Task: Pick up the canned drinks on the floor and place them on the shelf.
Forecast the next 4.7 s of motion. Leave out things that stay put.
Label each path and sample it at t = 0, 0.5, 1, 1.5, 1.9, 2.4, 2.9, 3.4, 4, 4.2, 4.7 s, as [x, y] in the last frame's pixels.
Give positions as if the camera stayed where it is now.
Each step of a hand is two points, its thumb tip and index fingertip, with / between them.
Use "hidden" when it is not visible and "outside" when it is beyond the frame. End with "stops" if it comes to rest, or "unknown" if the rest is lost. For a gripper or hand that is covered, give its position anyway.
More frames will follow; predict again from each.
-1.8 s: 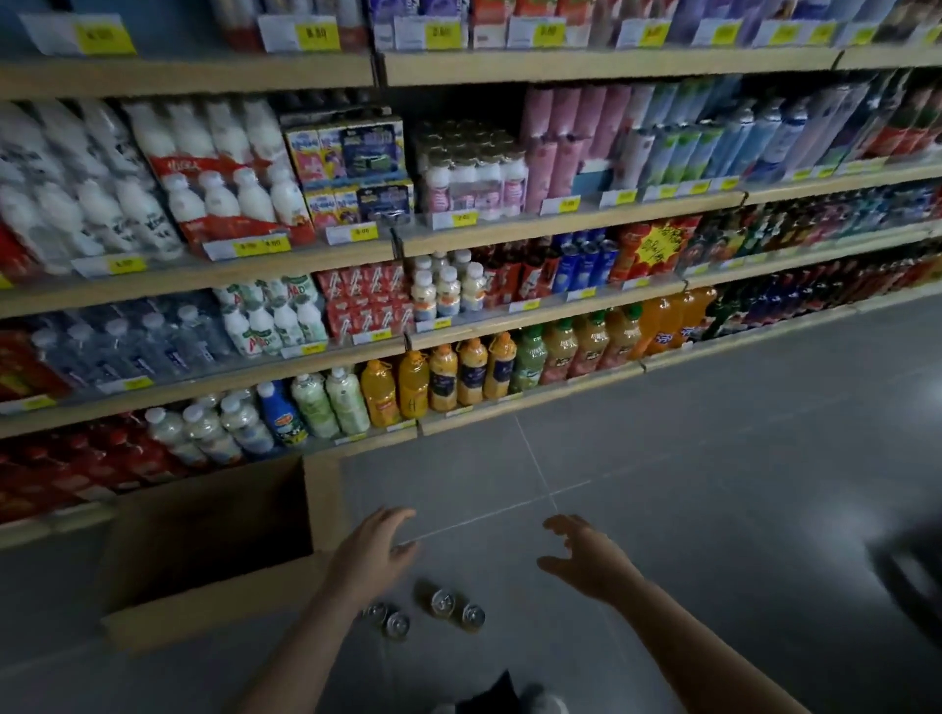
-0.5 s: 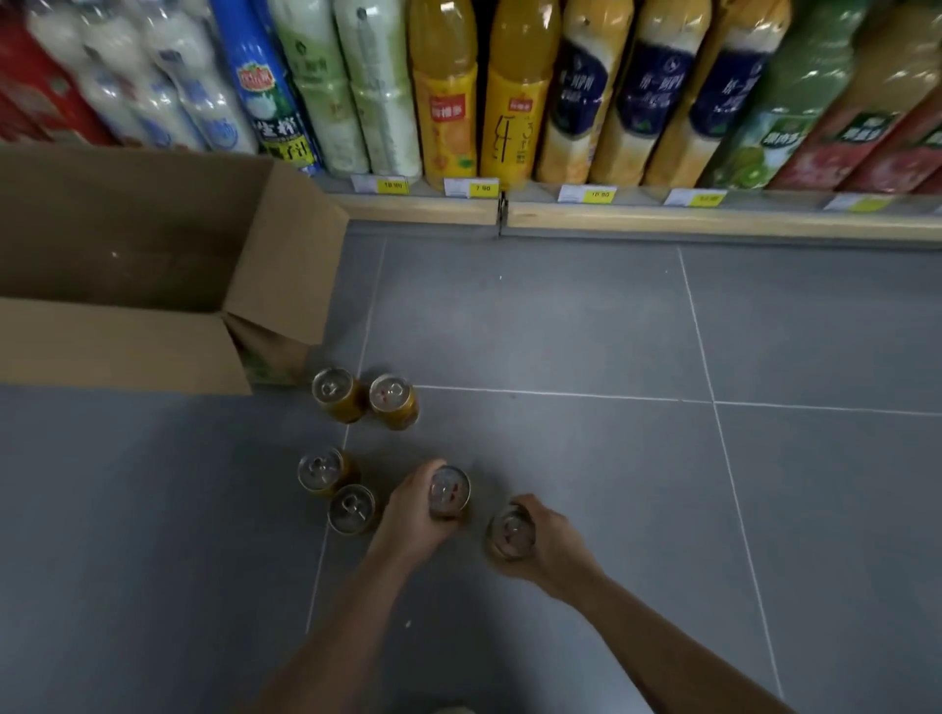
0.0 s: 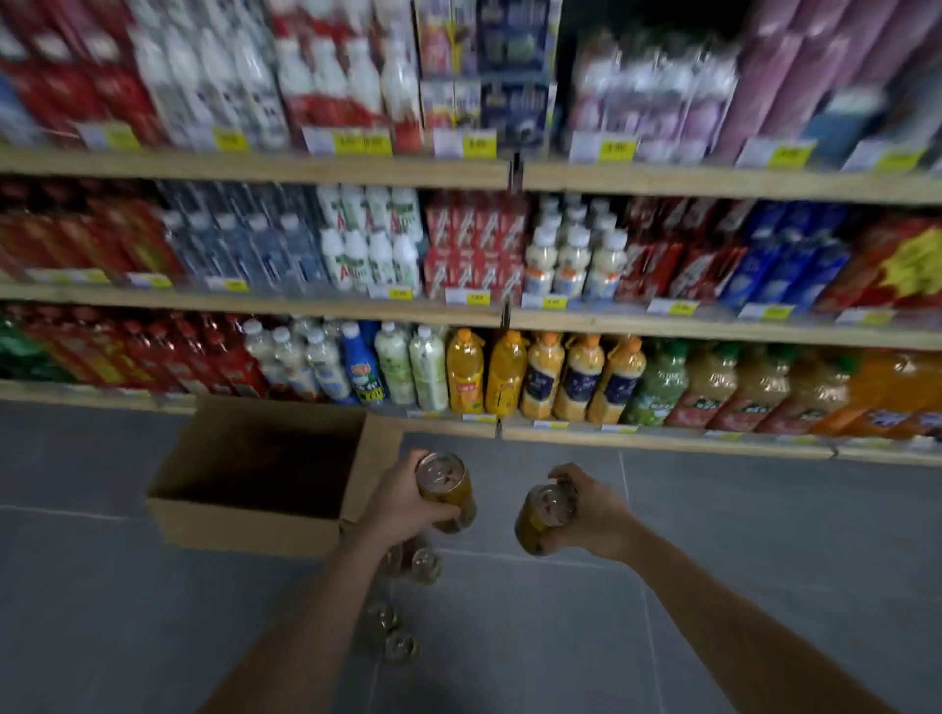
gold drink can: [446, 490] [333, 113] outside outside outside outside outside outside outside outside outside
gold drink can: [545, 517] [584, 97] outside outside outside outside hidden hidden outside outside outside
left hand: [461, 513]/[440, 460] [373, 81]/[315, 65] outside outside outside outside outside outside outside outside outside
right hand: [543, 545]/[547, 479] [567, 60]/[585, 32] outside outside outside outside outside outside outside outside outside

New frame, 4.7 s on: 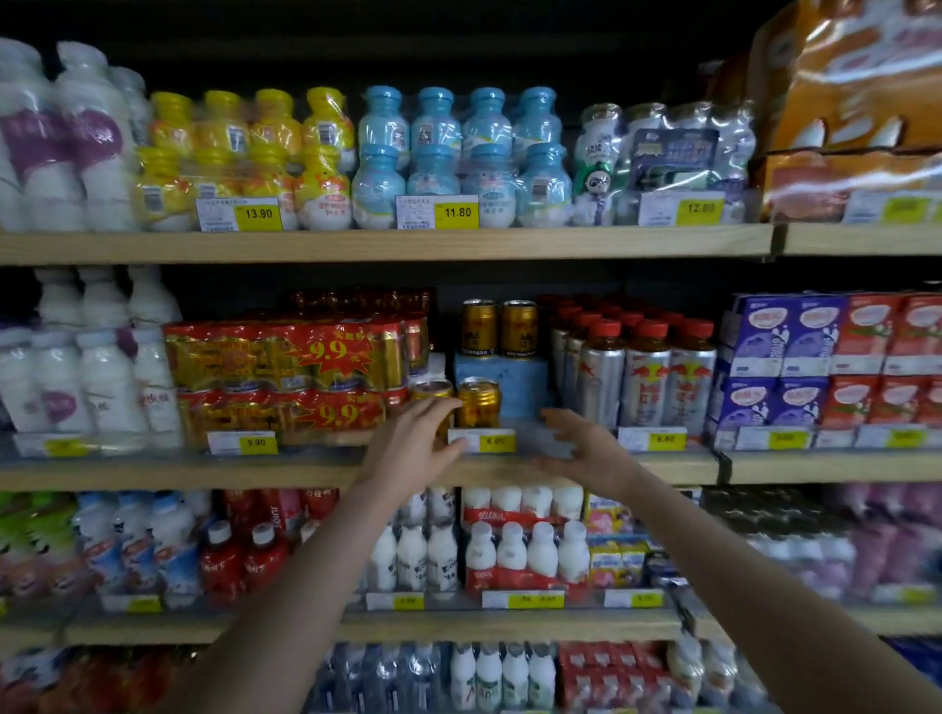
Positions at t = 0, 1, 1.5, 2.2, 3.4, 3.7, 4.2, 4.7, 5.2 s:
gold drink can: hidden outside outside outside outside outside [576, 473] [528, 375] [519, 409]
gold drink can: hidden outside outside outside outside outside [696, 500] [623, 405] [620, 396]
left hand: [467, 431]/[461, 390] outside outside outside outside outside [590, 487]/[572, 429] [541, 386]/[526, 338] [533, 410]/[511, 364]
right hand: [531, 462]/[542, 410] outside outside outside outside outside [682, 505]/[693, 452] [618, 410]/[627, 356] [614, 400]/[624, 360]

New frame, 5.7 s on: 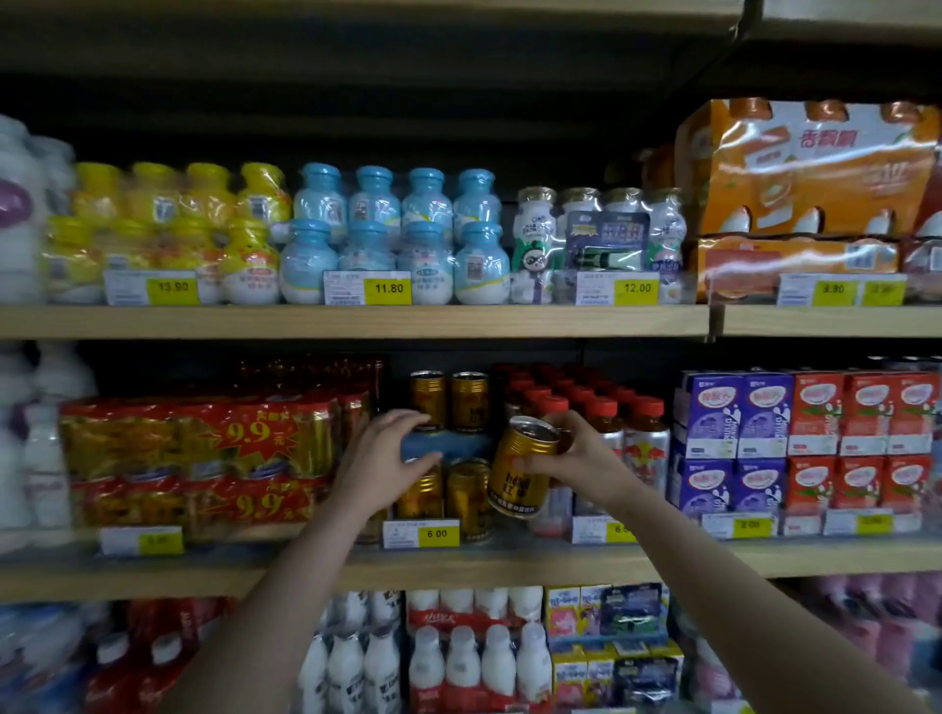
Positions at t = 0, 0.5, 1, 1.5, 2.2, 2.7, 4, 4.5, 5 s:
gold drink can: [523, 467] [375, 418] [365, 435] stops
gold drink can: outside outside outside outside outside outside outside outside [481, 622]
gold drink can: outside outside outside outside outside outside outside outside [593, 631]
left hand: [441, 451]/[430, 409] [310, 436]/[300, 393] [300, 452]/[291, 398] [305, 455]/[293, 396] outside outside outside outside [504, 656]/[474, 571]
right hand: [515, 465]/[534, 422] [362, 417]/[385, 378] [351, 435]/[375, 400] [351, 430]/[397, 388] outside outside outside outside [591, 628]/[598, 575]

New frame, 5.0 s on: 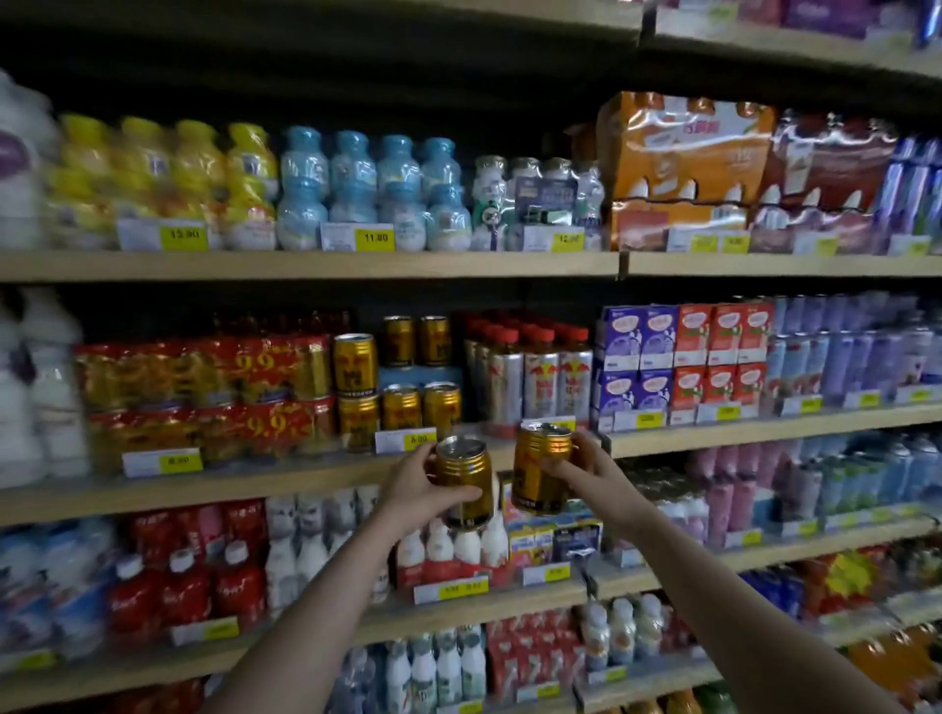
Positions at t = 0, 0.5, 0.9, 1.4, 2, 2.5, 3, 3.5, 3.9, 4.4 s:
gold drink can: [464, 480] [341, 403] [322, 405] [326, 406] [405, 418] [437, 389] [461, 353] [443, 361] [444, 360] [432, 368]
gold drink can: [542, 465] [430, 353] [408, 360] [402, 361] [401, 356] [401, 356] [403, 355] [401, 363] [401, 363] [389, 367]
left hand: [483, 491]/[456, 448] [364, 404]/[325, 374] [345, 404]/[303, 375] [348, 406]/[312, 378] [424, 422]/[396, 396] [462, 423]/[427, 394] [426, 347]/[410, 335] [403, 356]/[397, 331] [405, 356]/[398, 324] [365, 443]/[364, 419]
right hand: [540, 461]/[543, 437] [427, 351]/[434, 329] [407, 351]/[410, 333] [396, 369]/[408, 336] [393, 405]/[394, 382] [440, 386]/[446, 366] [455, 352]/[465, 329] [433, 361]/[448, 336] [430, 363]/[453, 333] [443, 430]/[454, 397]

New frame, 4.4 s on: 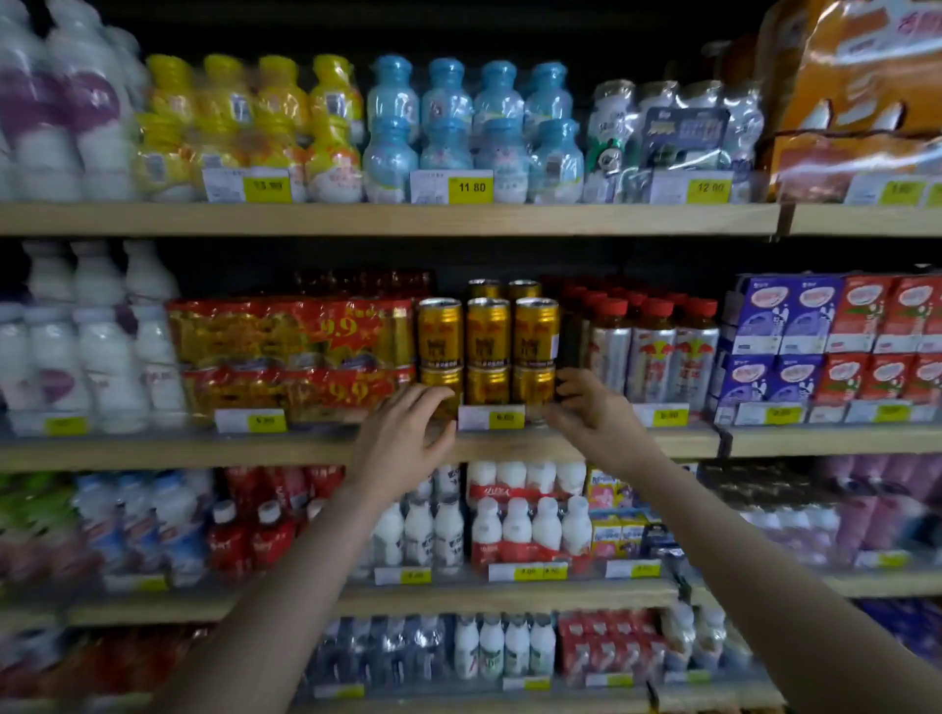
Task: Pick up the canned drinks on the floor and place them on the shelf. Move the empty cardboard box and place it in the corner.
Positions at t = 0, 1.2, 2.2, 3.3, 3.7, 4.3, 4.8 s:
left hand: [455, 420]/[452, 392] outside outside unknown
right hand: [543, 412]/[555, 373] outside outside unknown

